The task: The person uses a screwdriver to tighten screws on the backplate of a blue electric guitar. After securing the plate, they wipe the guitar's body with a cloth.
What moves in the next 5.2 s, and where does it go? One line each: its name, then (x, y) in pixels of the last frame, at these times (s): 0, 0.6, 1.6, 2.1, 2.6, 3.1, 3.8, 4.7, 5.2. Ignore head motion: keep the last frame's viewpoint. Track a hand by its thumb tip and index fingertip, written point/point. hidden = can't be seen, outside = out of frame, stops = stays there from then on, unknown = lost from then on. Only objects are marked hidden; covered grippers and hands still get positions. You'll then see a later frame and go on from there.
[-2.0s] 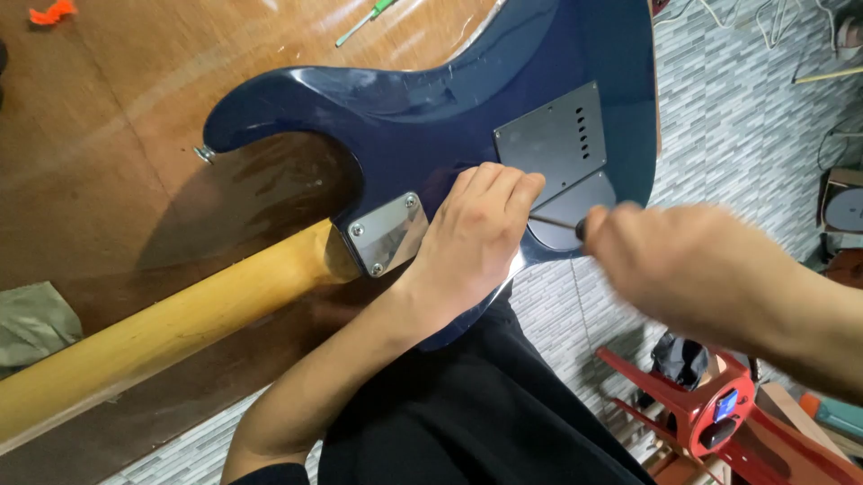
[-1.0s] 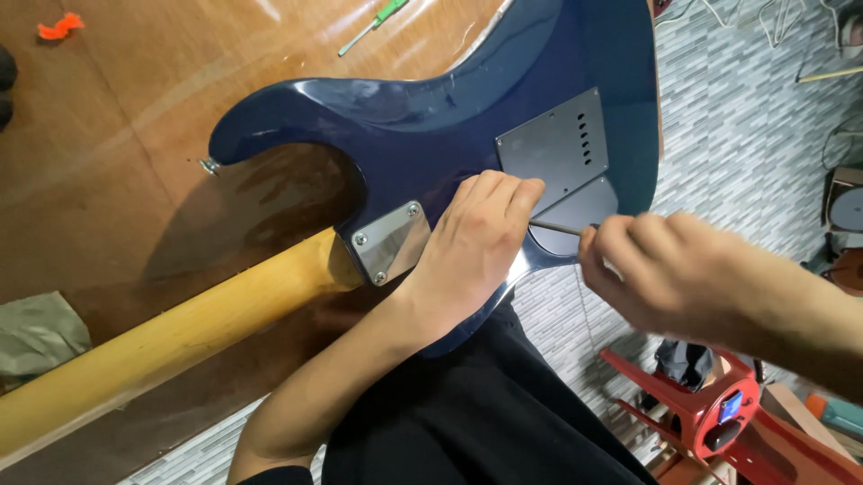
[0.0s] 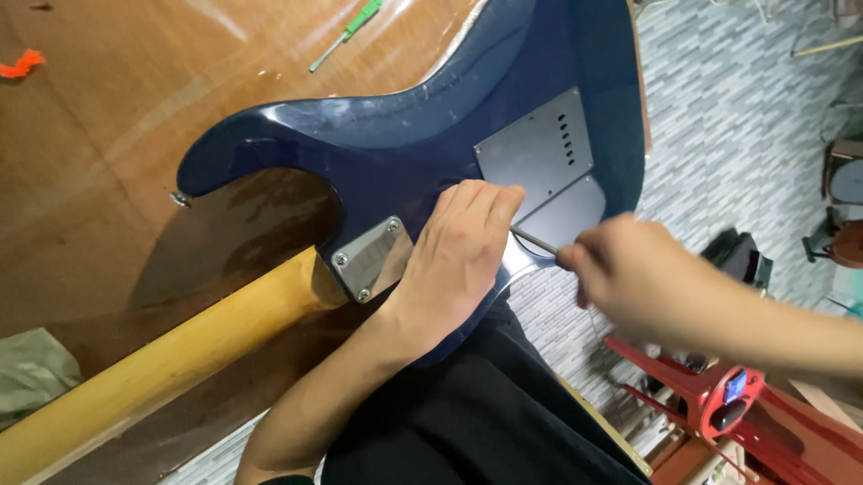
black-handled screwdriver: (568, 259) (587, 234) (582, 242) (566, 245) (578, 238) (575, 246) (564, 241) (570, 240) (574, 242)
left hand: (486, 214)/(520, 204) (484, 213)/(521, 206) (502, 214)/(522, 206) (493, 218)/(520, 209) (482, 218)/(524, 202) (483, 201)/(512, 188) (473, 202)/(504, 194) (480, 203)/(510, 191) (485, 222)/(518, 187)
right hand: (562, 249)/(588, 301) (655, 259)/(593, 227) (613, 251)/(578, 242) (602, 267)/(560, 242) (605, 275)/(581, 226) (575, 247)/(619, 285) (584, 236)/(543, 222) (608, 250)/(552, 226) (616, 254)/(577, 239)

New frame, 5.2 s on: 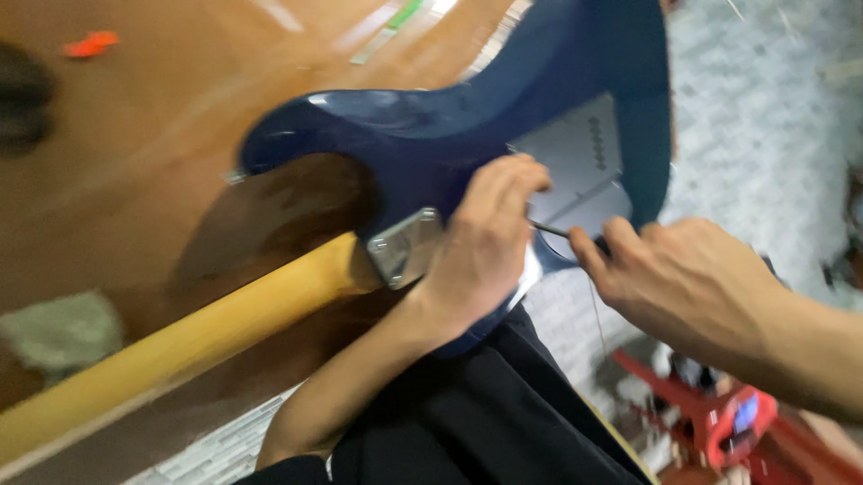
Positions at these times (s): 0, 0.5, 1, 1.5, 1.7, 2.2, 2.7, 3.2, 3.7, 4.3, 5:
black-handled screwdriver: (596, 242) (603, 222) (593, 255) (628, 218) (622, 222) (621, 225) (615, 225) (624, 214) (622, 158) (627, 146) (631, 131)
left hand: (512, 217)/(548, 184) (78, 9)/outside outside (600, 118)/(613, 121) (589, 115)/(599, 117) (556, 107)/(568, 115) (561, 109)/(572, 118) (547, 121)/(592, 86) (569, 108)/(582, 116) (558, 110)/(572, 120) (561, 107)/(568, 116)
right hand: (638, 257)/(599, 239) (637, 241)/(586, 215) (602, 282)/(593, 246) (632, 241)/(626, 205) (622, 247)/(623, 210) (618, 248)/(627, 211) (613, 250)/(620, 211) (622, 238)/(627, 200) (625, 181)/(615, 148) (631, 161)/(611, 138) (680, 146)/(617, 124)

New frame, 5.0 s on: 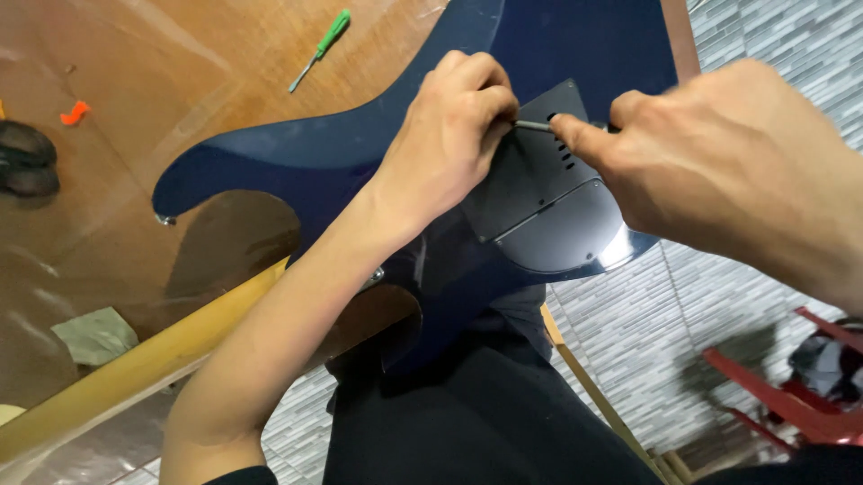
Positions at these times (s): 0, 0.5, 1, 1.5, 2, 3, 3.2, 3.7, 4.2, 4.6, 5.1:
black-handled screwdriver: (587, 131) (574, 116) (577, 115) (582, 109) (602, 107) (592, 121) (587, 119) (583, 123) (594, 115) (572, 125) (607, 112)
small backplate screw: (514, 123) hidden hidden hidden (498, 123) (497, 122) (499, 123) (493, 126) (502, 125) hidden hidden
left hand: (500, 112)/(504, 122) (465, 119)/(490, 131) (486, 118)/(490, 129) (469, 146)/(497, 105) (438, 155)/(442, 109) (468, 118)/(519, 104) (463, 122)/(526, 104) (461, 106)/(518, 95) (465, 105)/(525, 95) (481, 110)/(530, 100) (476, 102)/(532, 86)
right hand: (646, 144)/(571, 123) (620, 97)/(614, 124) (624, 96)/(618, 115) (620, 130)/(599, 83) (642, 129)/(650, 66) (620, 170)/(639, 72) (626, 138)/(616, 103) (622, 140)/(610, 116) (627, 90)/(659, 88) (599, 141)/(565, 104) (618, 158)/(617, 51)

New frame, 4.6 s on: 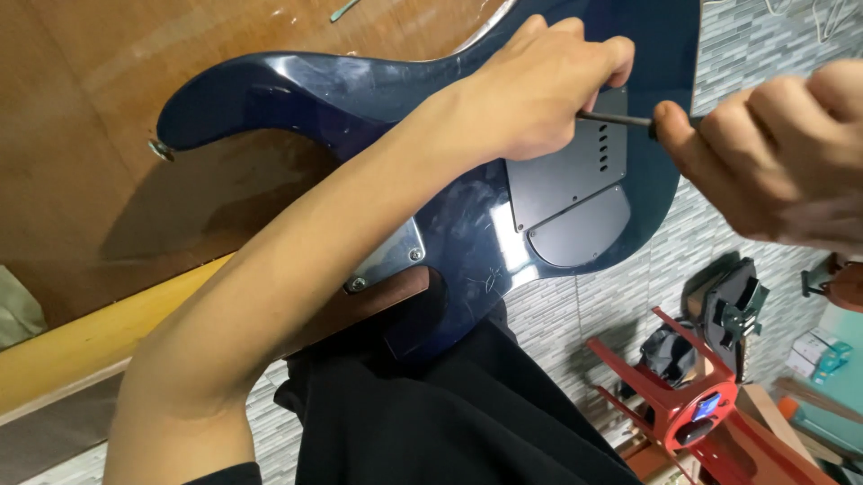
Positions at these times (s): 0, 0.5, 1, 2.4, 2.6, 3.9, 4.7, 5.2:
black-handled screwdriver: (661, 127) (671, 121) (678, 122) (663, 134) (665, 132) (670, 133) (674, 129) (666, 135)
left hand: (550, 92)/(608, 93) (549, 83)/(613, 80) (558, 90)/(609, 85) (561, 86)/(602, 94) (547, 88)/(599, 89) (554, 86)/(594, 95) (551, 83)/(593, 94) (549, 58)/(602, 29)
right hand: (684, 148)/(660, 105) (670, 166)/(700, 66) (679, 136)/(717, 117) (674, 130)/(661, 113) (686, 135)/(670, 113) (697, 157)/(651, 125) (680, 151)/(651, 120) (815, 228)/(670, 101)

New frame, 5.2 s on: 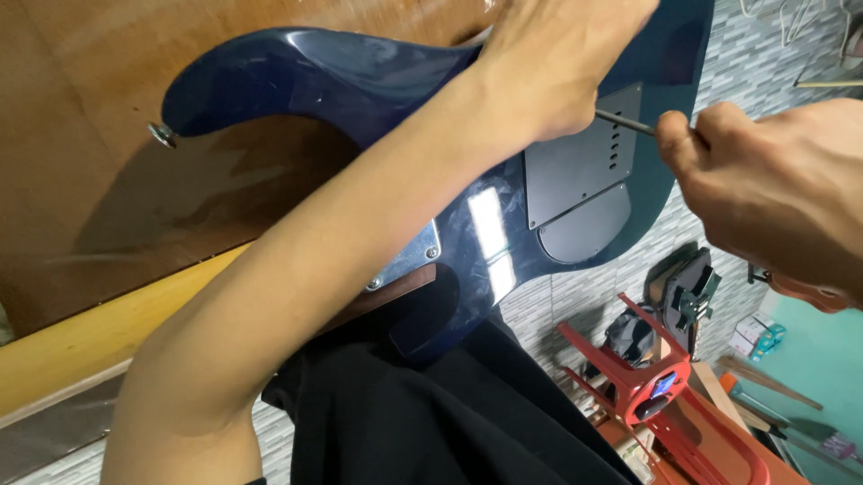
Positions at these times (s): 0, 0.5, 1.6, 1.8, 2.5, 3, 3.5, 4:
black-handled screwdriver: (674, 136) (688, 124) (691, 107) (678, 115) (680, 130) (680, 113) (680, 139) (681, 101)
right hand: (807, 233)/(683, 103) (696, 147)/(715, 83) (702, 130)/(665, 97) (664, 127)/(667, 97) (676, 117)/(656, 92) (716, 121)/(685, 104) (673, 148)/(679, 137) (708, 123)/(676, 84)

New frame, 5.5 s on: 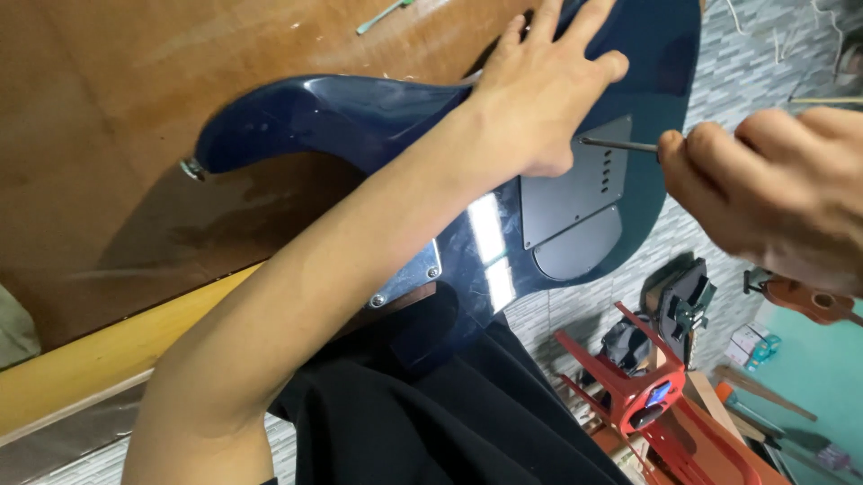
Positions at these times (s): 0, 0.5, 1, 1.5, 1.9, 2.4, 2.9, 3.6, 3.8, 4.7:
black-handled screwdriver: (669, 151) (669, 170) (662, 167) (658, 161) (666, 157) (666, 162) (653, 160) (660, 161) (664, 162) (677, 193)
left hand: (537, 137)/(603, 76) (546, 137)/(606, 76) (544, 142)/(607, 74) (546, 142)/(606, 76) (545, 141)/(608, 78) (547, 140)/(610, 78) (541, 137)/(604, 81) (552, 145)/(607, 79) (553, 145)/(608, 80) (561, 167)/(593, 123)
right hand: (769, 219)/(674, 138) (663, 159)/(670, 185) (684, 186)/(626, 155) (670, 185)/(640, 152) (667, 159)/(639, 154) (680, 178)/(644, 141) (678, 192)/(629, 147) (714, 181)/(624, 146) (720, 188)/(630, 141) (675, 221)/(673, 185)

